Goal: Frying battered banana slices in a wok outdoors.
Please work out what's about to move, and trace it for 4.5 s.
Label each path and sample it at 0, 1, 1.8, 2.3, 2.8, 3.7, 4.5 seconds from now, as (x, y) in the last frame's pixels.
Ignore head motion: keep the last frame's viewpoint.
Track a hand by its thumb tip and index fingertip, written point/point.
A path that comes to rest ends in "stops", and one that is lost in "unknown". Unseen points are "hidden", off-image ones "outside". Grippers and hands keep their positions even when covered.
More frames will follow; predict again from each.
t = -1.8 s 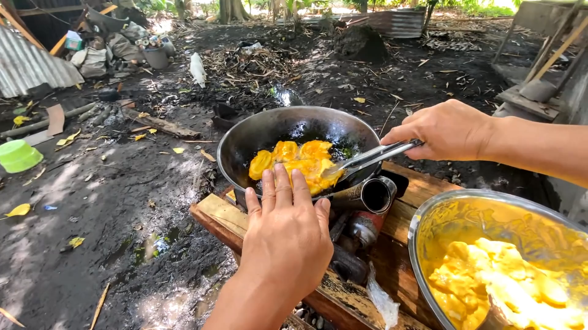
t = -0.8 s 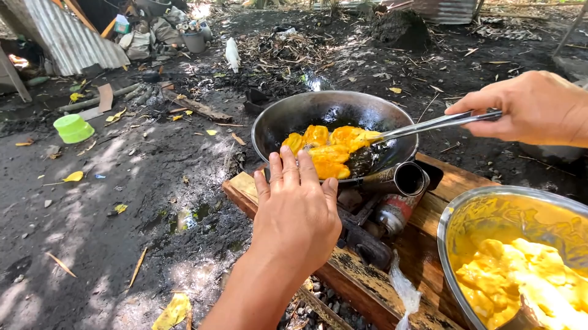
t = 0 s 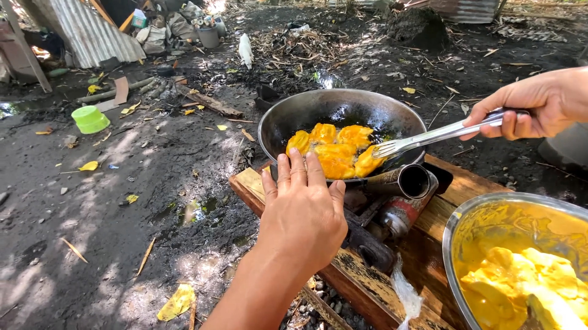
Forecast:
metal tongs: (443, 134) (439, 129) (412, 148) (408, 143) (332, 126) (300, 150) (365, 122)
left hand: (338, 185)/(304, 154) (334, 181)/(302, 153) (325, 184)/(294, 155) (316, 183)/(288, 153) (308, 185)/(280, 152) (262, 194)/(245, 160) (270, 182)/(252, 151)
right hand: (472, 124)/(468, 136) (462, 116)/(464, 123) (440, 136)/(444, 138) (427, 129)/(432, 140) (344, 115)/(359, 117) (310, 142)/(328, 138) (386, 124)/(381, 107)

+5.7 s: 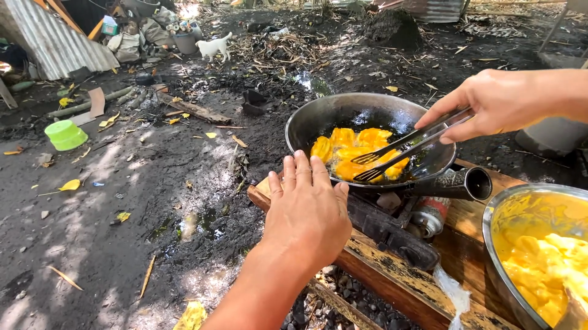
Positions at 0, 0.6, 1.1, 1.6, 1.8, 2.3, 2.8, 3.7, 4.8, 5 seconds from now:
metal tongs: (413, 143) (427, 147) (439, 110) (423, 111) (419, 122) (418, 126) (425, 128) (582, 186) outside outside
left hand: (342, 185)/(309, 157) (343, 185)/(311, 157) (342, 183)/(308, 155) (340, 185)/(310, 157) (344, 185)/(313, 158) (350, 187)/(318, 159) (350, 189)/(319, 160) (454, 272)/(423, 218) outside/(587, 277) outside/(584, 277)
right hand: (446, 143)/(420, 129) (460, 146)/(432, 137) (459, 113)/(456, 100) (440, 114)/(438, 101) (437, 121)/(437, 112) (437, 120)/(434, 116) (442, 126)/(438, 119) outside/(580, 216) outside outside

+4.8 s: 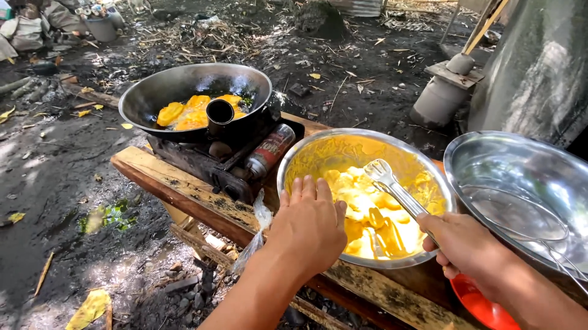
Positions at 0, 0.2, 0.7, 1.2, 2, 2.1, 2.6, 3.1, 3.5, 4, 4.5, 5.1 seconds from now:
metal tongs: (407, 202) (403, 192) (315, 59) (182, 81) (169, 93) (171, 84) (166, 95) (176, 83) (207, 56) (381, 130) (439, 205) (511, 217)
left hand: (339, 203)/(316, 180) (334, 204)/(313, 180) (231, 195)/(210, 171) (113, 148)/(93, 128) (107, 139)/(95, 123) (108, 139)/(95, 121) (116, 136)/(105, 119) (123, 133)/(110, 114) (134, 112)/(121, 86) (263, 141)/(258, 111) (377, 200)/(355, 171) (388, 215)/(365, 186)
right hand: (422, 220)/(427, 245) (419, 202)/(415, 223) (321, 58)/(334, 76) (177, 76)/(195, 81) (166, 85)/(179, 85) (165, 82)/(178, 80) (159, 90)/(170, 90) (170, 78)/(182, 78) (206, 45)/(224, 63) (399, 122)/(409, 153) (469, 220)/(471, 241) (521, 214)/(540, 231)

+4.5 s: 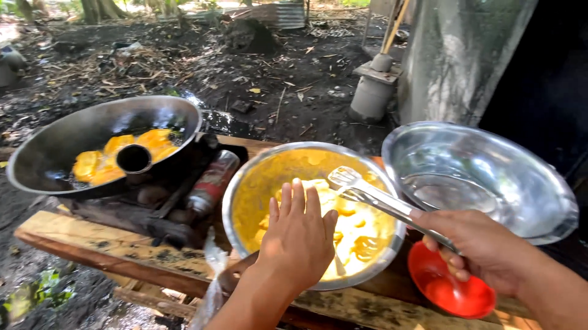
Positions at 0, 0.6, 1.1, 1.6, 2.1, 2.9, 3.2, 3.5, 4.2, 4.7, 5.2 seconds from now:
metal tongs: (390, 205) (453, 199) (432, 194) stops
wooden-handled spatula: (243, 266) (243, 266) (291, 237) (283, 228) (277, 220) (281, 223) (281, 227) (280, 230) (280, 233) (270, 226) (272, 215)
metal spoon: (339, 264) (339, 264) (339, 264) (332, 248) (376, 236) (369, 238) (357, 241) (348, 237) (343, 234) (337, 231) (356, 213)
scoop of battered banana slices: hidden hidden hidden hidden hidden (311, 227) (308, 228) (304, 226) (304, 227) (293, 220) (299, 198)
left hand: (333, 216)/(307, 189) (347, 227)/(319, 201) (299, 253)/(278, 222) (277, 250)/(271, 241) (272, 232)/(263, 226) (271, 235)/(269, 235) (273, 237)/(270, 238) (268, 248)/(268, 245) (271, 243)/(267, 244) (262, 240)/(260, 240) (271, 232)/(258, 232)
right hand: (419, 216)/(425, 234) (458, 195)/(476, 206) (359, 244)/(370, 248) (331, 256)/(349, 263) (385, 226)/(405, 244) (389, 243)/(389, 246) (374, 246)/(365, 244) (362, 237)/(358, 240) (348, 227)/(352, 236) (347, 228)/(340, 242) (362, 215)/(376, 226)

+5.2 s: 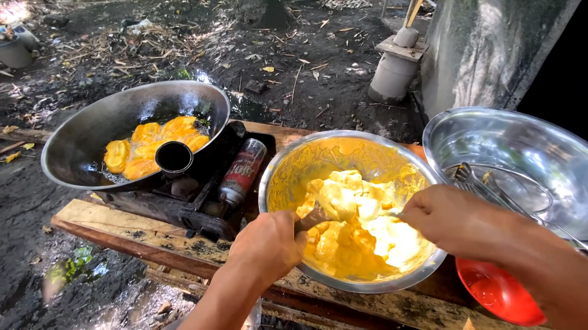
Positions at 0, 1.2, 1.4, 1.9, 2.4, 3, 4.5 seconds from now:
metal spoon: (395, 215) (402, 174) (397, 177) (410, 173) (404, 177) (407, 174) (425, 190)
scoop of battered banana slices: (338, 200) (343, 187) (347, 190) (346, 195) (344, 198) (345, 203) (333, 195)
left hand: (305, 233)/(290, 231) (302, 232)/(293, 210) (304, 233)/(299, 215) (301, 235)/(295, 216) (299, 236)/(293, 218) (302, 239)/(298, 221) (300, 239)/(292, 229)
right hand: (403, 217)/(417, 228) (437, 180)/(433, 176) (429, 179)/(415, 159) (454, 164)/(440, 165) (437, 172)/(427, 172) (444, 175)/(437, 176) (449, 190)/(443, 192)

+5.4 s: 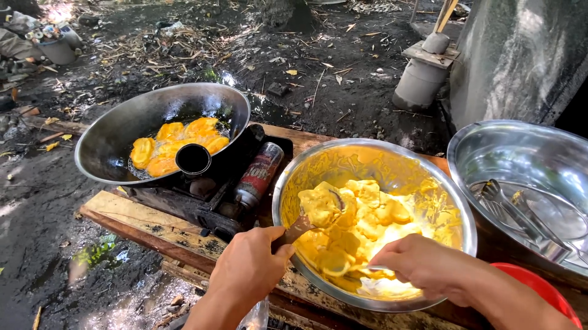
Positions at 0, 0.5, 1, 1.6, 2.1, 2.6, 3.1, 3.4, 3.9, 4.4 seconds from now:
wooden-handled spatula: (297, 229) (313, 228) (320, 225) (325, 223) (330, 222) (325, 222) (320, 216) stops
metal spoon: (369, 269) (399, 203) (409, 195) (424, 196) (422, 170) (410, 184) (405, 188) (415, 178) (412, 182) (437, 179)
scoop of battered banana slices: (322, 205) (342, 205) (352, 203) (358, 194) (363, 193) (358, 194) (350, 185) (347, 185) (346, 183) (348, 188)
left hand: (292, 248)/(282, 234) (305, 248)/(291, 227) (312, 246)/(301, 228) (317, 245)/(306, 221) (322, 246)/(315, 222) (323, 242)/(312, 224) (316, 237)/(307, 221) (311, 241)/(301, 218) (310, 241)/(299, 214) (313, 246)/(305, 230)
right hand: (381, 264)/(376, 272) (429, 215)/(411, 208) (429, 205)/(410, 201) (449, 204)/(434, 203) (446, 191)/(433, 181) (438, 195)/(423, 185) (436, 199)/(419, 187) (440, 193)/(422, 187) (440, 178)/(421, 175) (460, 188)/(449, 186)

